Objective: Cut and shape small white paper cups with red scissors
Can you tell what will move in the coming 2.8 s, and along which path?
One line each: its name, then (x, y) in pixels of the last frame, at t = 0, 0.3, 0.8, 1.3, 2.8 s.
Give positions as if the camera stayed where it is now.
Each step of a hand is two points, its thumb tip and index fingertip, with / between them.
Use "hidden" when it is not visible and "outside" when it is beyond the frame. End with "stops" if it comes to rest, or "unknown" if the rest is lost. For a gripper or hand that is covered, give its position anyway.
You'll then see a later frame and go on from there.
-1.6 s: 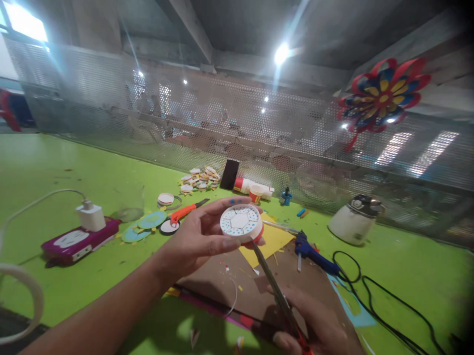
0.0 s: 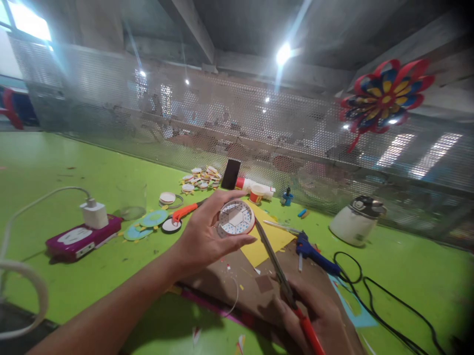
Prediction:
small white paper cup with red band: (236, 219) (232, 215) (229, 215) (230, 218) (240, 208)
left hand: (254, 241)/(246, 196) (255, 233)/(242, 205) (248, 226)/(245, 202) (236, 233)/(246, 206) (243, 216)/(243, 201)
right hand: (278, 297)/(274, 283) (284, 304)/(274, 283) (285, 308)/(270, 290) (288, 315)/(269, 295) (289, 308)/(270, 287)

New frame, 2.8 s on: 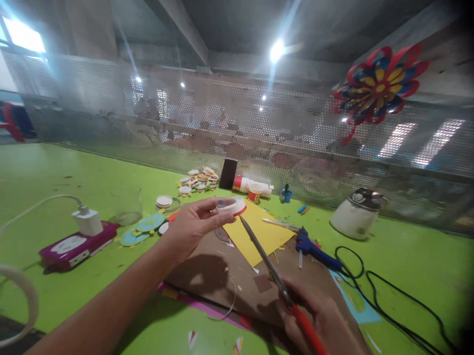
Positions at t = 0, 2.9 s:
left hand: (235, 215)/(236, 200) (240, 228)/(234, 176)

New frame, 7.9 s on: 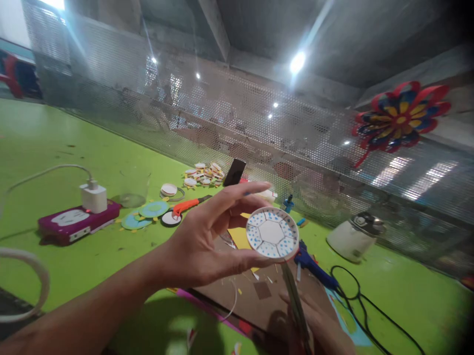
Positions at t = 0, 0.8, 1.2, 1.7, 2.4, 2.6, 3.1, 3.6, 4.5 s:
small white paper cup with red band: (273, 234) (269, 228) (270, 227) (267, 227) (265, 227) (264, 228) (251, 226) (258, 220) (265, 230)
red-handled scissors: (298, 312) (296, 318) (294, 320) (295, 318) (297, 320) (296, 323) (292, 316) (295, 313) (297, 316)
left hand: (265, 272)/(274, 187) (266, 251)/(268, 187) (265, 246)/(267, 190) (263, 243)/(264, 194) (263, 239)/(266, 200) (263, 240)/(266, 200) (256, 242)/(262, 212) (256, 242)/(260, 206) (264, 253)/(277, 215)
right hand: (283, 330)/(280, 298) (290, 327)/(278, 299) (295, 327)/(277, 298) (287, 329)/(273, 295) (292, 329)/(276, 299) (290, 325)/(275, 308) (289, 322)/(278, 301) (290, 317)/(281, 296) (287, 317)/(280, 298)

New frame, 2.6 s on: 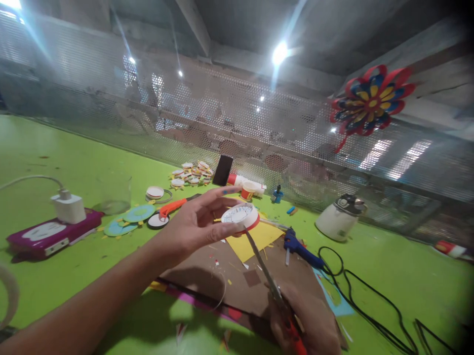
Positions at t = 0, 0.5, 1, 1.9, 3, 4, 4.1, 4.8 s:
small white paper cup with red band: (240, 218) (230, 217) (234, 211) (241, 219) stops
left hand: (238, 229)/(242, 191) (233, 232)/(241, 204) (232, 232)/(236, 198) (242, 241)/(252, 204) (243, 239)/(249, 205) stops
right hand: (275, 306)/(261, 293) (276, 303)/(264, 285) (275, 298)/(266, 280) (273, 299)/(265, 282) (275, 301)/(264, 281) (279, 306)/(267, 302) (277, 305)/(267, 304) (275, 304)/(264, 295)

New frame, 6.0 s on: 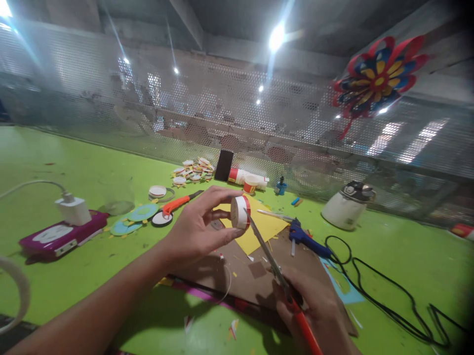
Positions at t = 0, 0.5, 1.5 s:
small white paper cup with red band: (241, 212) (234, 207) (228, 217)
left hand: (244, 233)/(249, 197) (232, 221)/(239, 195) (225, 210)/(240, 213)
right hand: (283, 292)/(268, 281) (281, 291)/(270, 289) (274, 310)/(259, 298)

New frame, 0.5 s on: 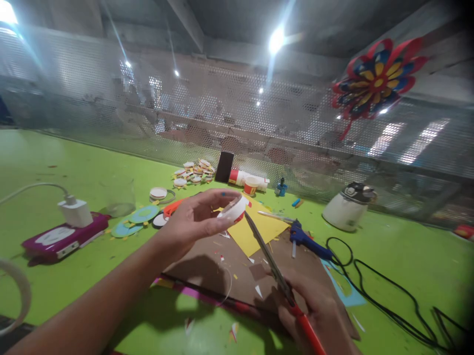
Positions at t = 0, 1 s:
small white paper cup with red band: (234, 209) (229, 219)
left hand: (232, 223)/(240, 197) (226, 211)/(241, 215)
right hand: (281, 293)/(271, 291) (275, 312)/(260, 300)

